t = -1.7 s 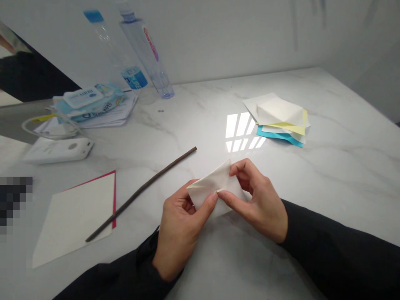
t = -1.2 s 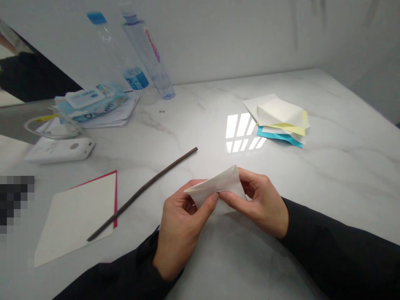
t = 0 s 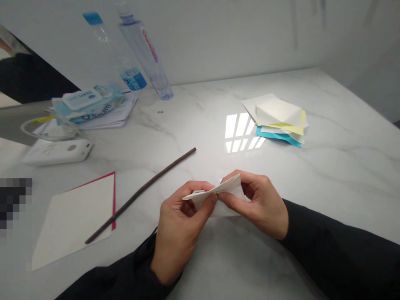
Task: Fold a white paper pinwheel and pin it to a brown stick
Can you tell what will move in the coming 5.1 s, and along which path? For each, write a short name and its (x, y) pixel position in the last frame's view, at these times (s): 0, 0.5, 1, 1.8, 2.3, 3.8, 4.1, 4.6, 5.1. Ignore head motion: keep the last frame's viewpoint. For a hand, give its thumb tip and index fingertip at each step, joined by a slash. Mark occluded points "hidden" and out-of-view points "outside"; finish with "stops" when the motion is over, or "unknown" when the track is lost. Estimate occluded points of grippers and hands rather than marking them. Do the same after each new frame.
left hand: (219, 195)/(216, 193) (220, 194)/(216, 194) (220, 194)/(214, 186) (221, 195)/(217, 189) (221, 195)/(217, 190) (219, 192)/(214, 189) (221, 194)/(218, 191) (218, 193)/(214, 189) (218, 192)/(217, 182)
right hand: (219, 196)/(219, 195) (220, 196)/(218, 194) (218, 194)/(218, 191) (219, 195)/(219, 193) (220, 196)/(218, 194) (218, 198)/(222, 180) (217, 197)/(219, 184) (223, 188)/(228, 166) (218, 194)/(216, 196)

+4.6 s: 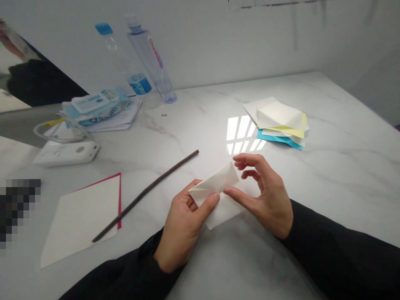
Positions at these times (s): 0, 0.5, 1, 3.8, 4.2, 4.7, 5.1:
white folded paper pinwheel: (218, 193) (219, 194) (220, 195) (226, 233) (228, 236) (230, 239) (228, 243)
left hand: (221, 193)/(217, 190) (221, 193)/(220, 183) (223, 192)/(223, 180) unknown
right hand: (226, 189)/(231, 167) (222, 194)/(219, 196) (225, 191)/(223, 184) (256, 256)/(229, 250) (256, 254)/(229, 249) (252, 252)/(229, 253) (246, 240)/(227, 247)

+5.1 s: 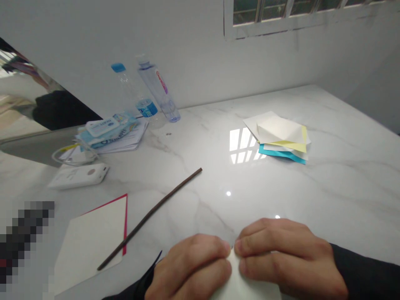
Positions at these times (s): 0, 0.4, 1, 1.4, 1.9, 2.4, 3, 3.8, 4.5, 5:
white folded paper pinwheel: (236, 279) (231, 218) (228, 219) (225, 201) (220, 198) (222, 201) (256, 177) (255, 201) (256, 212) (271, 224)
brown stick: (148, 215) (148, 215) (148, 215) (148, 215) (148, 215) (148, 215) (187, 177) (219, 252) (220, 260) (221, 279)
small metal pin: hidden (230, 214) (227, 219) (225, 200) (221, 197) (223, 198) hidden hidden hidden hidden
right hand: (255, 278)/(236, 282) (232, 210)/(230, 195) (229, 227)/(227, 214) (228, 205)/(232, 191) (227, 211)/(225, 193) (228, 204)/(234, 195) (256, 179)/(245, 161) (262, 197)/(260, 187) (256, 216)/(258, 197) (267, 220)/(268, 213)

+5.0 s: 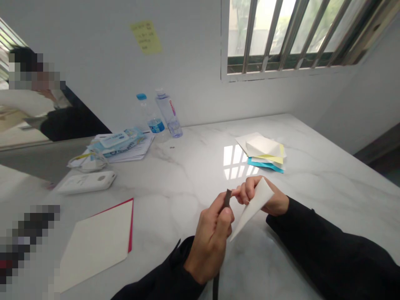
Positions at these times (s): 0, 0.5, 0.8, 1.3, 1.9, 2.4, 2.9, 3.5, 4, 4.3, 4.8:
white folded paper pinwheel: (252, 206) (254, 205) (254, 211) (255, 210) (253, 209) (246, 206) (245, 204) (242, 201) (240, 200) (240, 200) (235, 180)
brown stick: (217, 262) (215, 265) (220, 267) (220, 273) (221, 273) (222, 273) (221, 271) (217, 265) (215, 265) (217, 264) (215, 249)
small metal pin: hidden hidden hidden hidden hidden hidden (249, 203) (246, 200) (243, 199) (240, 191) (236, 179)
left hand: (228, 203)/(240, 195) (239, 209)/(238, 187) (249, 214)/(244, 190) (240, 207)/(244, 194) (241, 206)/(246, 194) (243, 209)/(244, 193) (251, 218)/(247, 205) (244, 206)/(242, 212) (245, 210)/(241, 202) (240, 204)/(240, 197) (226, 189)/(233, 195)
right hand: (250, 202)/(251, 200) (254, 206)/(252, 199) (248, 209)/(249, 201) (247, 207)/(251, 202) (248, 205)/(250, 200) (246, 205)/(241, 196) (249, 207)/(235, 199) (248, 202)/(234, 192) (245, 199)/(231, 192) (245, 198)/(230, 192) (240, 181)/(233, 177)

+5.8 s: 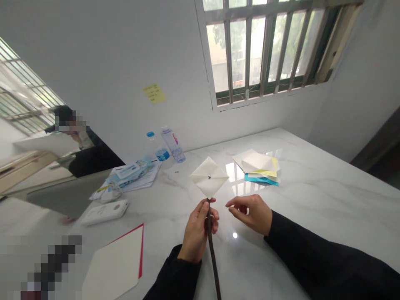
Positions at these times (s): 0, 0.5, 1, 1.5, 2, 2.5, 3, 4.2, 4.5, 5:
white folded paper pinwheel: (209, 177) (171, 174) (241, 128) (301, 102) (185, 155) (198, 149) (219, 138) (216, 178) (222, 176) (223, 176)
brown stick: (211, 245) (205, 216) (246, 172) (288, 145) (217, 188) (224, 182) (236, 175) (203, 212) (205, 210) (206, 209)
small metal pin: (209, 177) (171, 174) (241, 128) (300, 103) (247, 127) (198, 149) (218, 138) (216, 178) (222, 176) (223, 175)
left hand: (211, 200)/(215, 201) (188, 195)/(196, 197) (219, 210)/(219, 201) (216, 209)/(217, 205) (217, 210)/(219, 206) (219, 211)/(220, 207) (219, 212)/(220, 208) (210, 209)/(212, 209) (213, 206)/(216, 204) (214, 205)/(217, 203)
right hand: (229, 210)/(225, 209) (216, 245)/(210, 231) (245, 178)/(240, 180) (282, 154)/(278, 152) (227, 202)/(222, 203) (236, 190)/(233, 191) (236, 191)/(230, 193) (230, 222)/(224, 225) (235, 202)/(229, 189) (240, 193)/(241, 172)

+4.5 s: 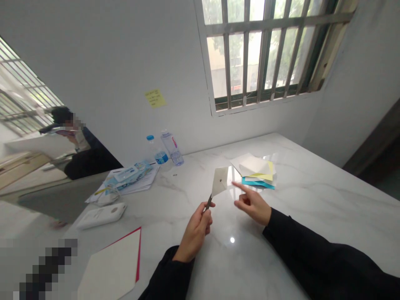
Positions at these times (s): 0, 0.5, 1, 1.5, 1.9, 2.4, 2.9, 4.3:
right hand: (233, 206)/(227, 193) (237, 197)/(239, 176) (234, 220)/(226, 219) (233, 219)/(231, 218) (240, 190)/(239, 177) (235, 203)/(241, 210) (237, 199)/(237, 200) (238, 211)/(238, 206)

